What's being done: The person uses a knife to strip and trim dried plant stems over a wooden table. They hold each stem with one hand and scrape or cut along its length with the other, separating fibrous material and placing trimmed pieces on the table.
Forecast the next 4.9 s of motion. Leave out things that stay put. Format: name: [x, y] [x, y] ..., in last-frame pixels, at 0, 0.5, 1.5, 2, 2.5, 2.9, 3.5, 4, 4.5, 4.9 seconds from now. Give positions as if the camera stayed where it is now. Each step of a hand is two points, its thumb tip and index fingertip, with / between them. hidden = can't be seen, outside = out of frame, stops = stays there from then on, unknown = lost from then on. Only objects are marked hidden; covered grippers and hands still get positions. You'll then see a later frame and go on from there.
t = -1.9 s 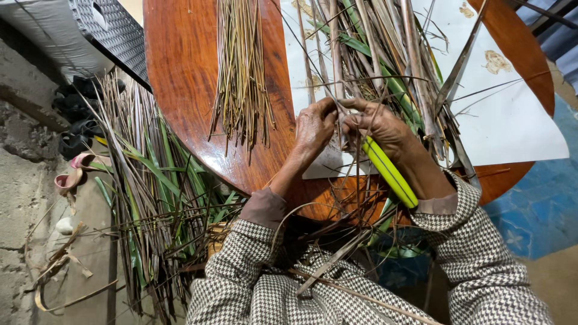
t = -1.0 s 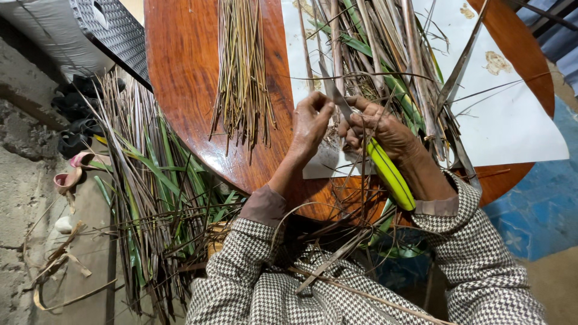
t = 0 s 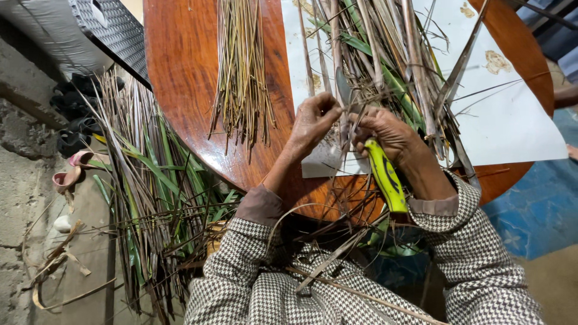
knife with yellow-green handle: [371, 144] [373, 145] [376, 151] [379, 154] [371, 145] [373, 152] [370, 157] [378, 154] [390, 134] [378, 155]
thin dried palm leaf stem: [354, 107] [358, 112] [375, 106] [370, 103] [377, 105] [376, 108] [358, 112] [358, 112] [355, 106] [345, 113]
left hand: [339, 110]/[337, 111] [351, 116]/[353, 116] [355, 116]/[357, 117] [334, 111]/[333, 104] [343, 112]/[344, 113] [335, 110]/[337, 114] [330, 99]/[330, 106] [333, 107]/[325, 101] [332, 112]/[330, 114] [331, 109]/[329, 112]
right hand: [353, 117]/[355, 118] [357, 107]/[357, 118] [361, 101]/[364, 124] [369, 94]/[368, 122] [363, 107]/[344, 108] [356, 116]/[343, 128] [352, 116]/[340, 131] [354, 120]/[336, 100] [385, 85]/[370, 102] [355, 118]/[341, 107]

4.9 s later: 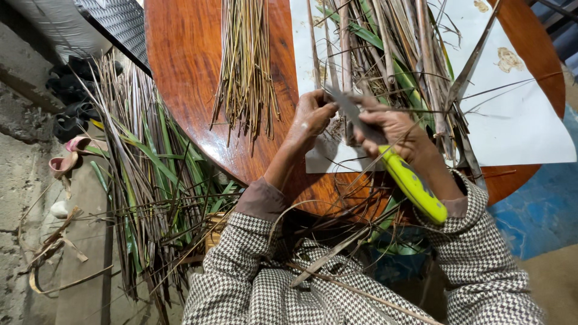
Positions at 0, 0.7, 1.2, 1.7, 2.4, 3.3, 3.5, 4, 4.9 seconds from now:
knife with yellow-green handle: [385, 152] [396, 129] [389, 146] [394, 138] [383, 145] [384, 145] [393, 136] [402, 132] [414, 126]
thin dried palm leaf stem: [352, 107] [340, 107] [340, 105] [340, 107] [341, 107] [342, 106] [345, 107] [347, 106] [312, 120]
left hand: [338, 103]/[336, 105] [340, 110]/[338, 113] [340, 107]/[338, 112] [340, 108]/[337, 113] [342, 108]/[340, 114] [346, 110]/[342, 114] [349, 108]/[345, 112] [349, 108]/[343, 113] [313, 139]/[313, 144]
right hand: [362, 113]/[348, 101] [392, 86]/[387, 81] [373, 103]/[364, 98] [381, 102]/[375, 84] [366, 109]/[360, 104] [365, 112]/[357, 100] [375, 105]/[370, 95] [385, 98]/[380, 90] [400, 88]/[399, 83]

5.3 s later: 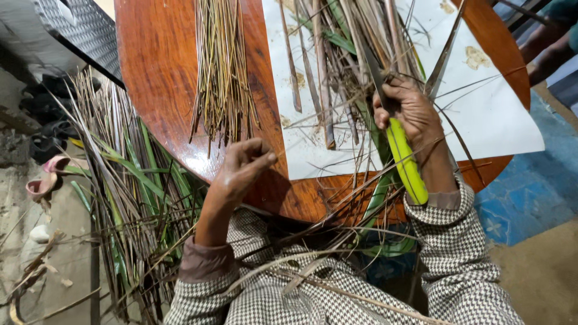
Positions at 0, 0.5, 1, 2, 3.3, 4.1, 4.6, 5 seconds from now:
knife with yellow-green handle: [393, 121] [362, 150] [373, 138] [376, 138] [388, 120] [381, 123] [361, 151] [350, 159]
thin dried palm leaf stem: [294, 125] [314, 117] [307, 119] [301, 121] [318, 112] [324, 114] stops
left hand: [275, 157]/[274, 164] [312, 128]/[312, 134] [306, 139]/[304, 142] [291, 150]/[289, 148] [278, 138]/[275, 139] [291, 140]/[286, 140] [302, 135]/[300, 136] [301, 136]/[300, 137]
right hand: [380, 86]/[377, 81] [340, 120]/[331, 110] [354, 106]/[348, 99] [356, 103]/[355, 99] [389, 78]/[379, 91] [378, 87]/[373, 86] [348, 115]/[336, 102] [331, 124]/[335, 119]

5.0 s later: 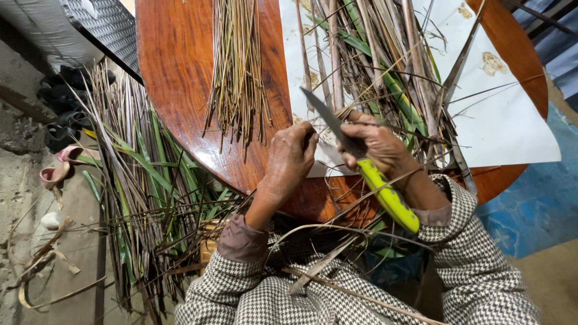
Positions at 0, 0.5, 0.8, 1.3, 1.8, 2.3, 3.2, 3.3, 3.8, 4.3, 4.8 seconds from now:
knife with yellow-green handle: [363, 162] [377, 146] [361, 166] [385, 141] [367, 162] [385, 137] [396, 123] [401, 120] [387, 138] [385, 142] [376, 151]
thin dried palm leaf stem: [340, 114] [336, 121] [338, 120] [327, 133] [328, 132] [323, 134] [323, 113] [315, 103] [268, 76] [204, 109] [255, 163]
left hand: [316, 136]/[314, 138] [310, 142]/[306, 146] [318, 136]/[314, 142] [300, 155]/[299, 161] [314, 143]/[315, 143] [302, 152]/[299, 154] [282, 140]/[285, 153] [274, 136]/[278, 146] [287, 94]/[288, 94] [296, 96]/[291, 96] [317, 111]/[315, 114]
right hand: [346, 126]/[350, 120] [361, 113]/[359, 111] [340, 130]/[333, 126] [370, 109]/[368, 109] [346, 126]/[340, 126] [372, 103]/[373, 107] [402, 96]/[396, 99] [411, 91]/[408, 94] [378, 106]/[369, 101] [372, 104]/[365, 115] [365, 118]/[350, 103]

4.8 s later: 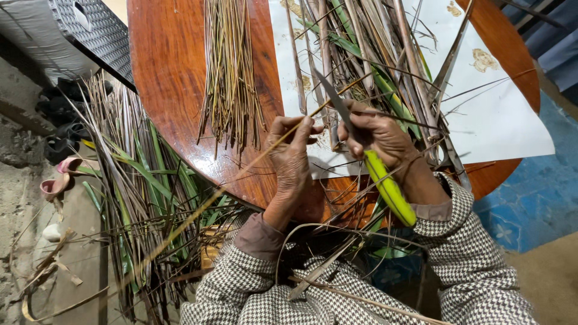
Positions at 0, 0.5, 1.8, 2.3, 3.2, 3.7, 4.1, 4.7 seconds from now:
knife with yellow-green handle: [368, 152] [370, 142] [364, 154] [371, 146] [371, 140] [351, 164] [377, 136] [374, 132]
thin dried palm leaf stem: [248, 168] [274, 147] [278, 172] [277, 176] [268, 173] [269, 181] [265, 186] [256, 190]
left hand: [307, 114]/[305, 117] [337, 129]/[339, 135] [309, 147]/[314, 146] [296, 161]/[303, 161] [277, 171]/[280, 168] [294, 170]/[297, 160] [288, 174]/[290, 171] [289, 175]/[289, 173]
right hand: [355, 119]/[340, 105] [362, 109]/[352, 98] [344, 122]/[339, 120] [353, 113]/[353, 113] [361, 116]/[353, 106] [332, 137]/[323, 126] [363, 107]/[362, 96] [365, 102]/[361, 91]

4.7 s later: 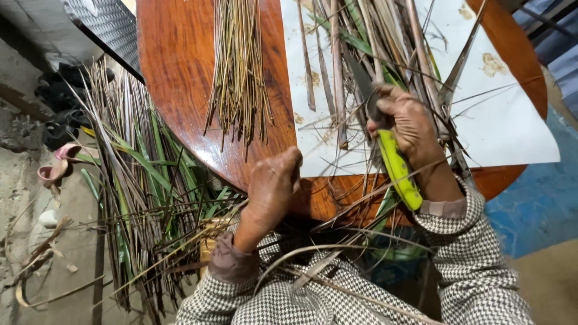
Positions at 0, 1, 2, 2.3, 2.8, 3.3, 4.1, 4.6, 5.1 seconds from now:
knife with yellow-green handle: [384, 132] [379, 139] [376, 147] [384, 139] [372, 145] [370, 152] [387, 139] [361, 166] [353, 172]
thin dried palm leaf stem: [262, 185] [269, 177] [260, 190] [254, 190] [253, 192] [239, 197] [228, 204] [203, 202] [193, 200]
left hand: [296, 171]/[296, 169] [294, 162]/[293, 160] [293, 168]/[294, 169] [283, 173]/[284, 174] [320, 149]/[324, 136] [315, 139]/[316, 138] [303, 150]/[305, 148] [294, 137]/[302, 131] [279, 131]/[287, 121]
right hand: [376, 101]/[372, 90] [370, 112]/[366, 97] [361, 118]/[354, 108] [372, 110]/[370, 99] [351, 122]/[359, 101] [338, 132]/[354, 91] [364, 116]/[375, 87] [333, 153]/[340, 96] [324, 161]/[327, 105]

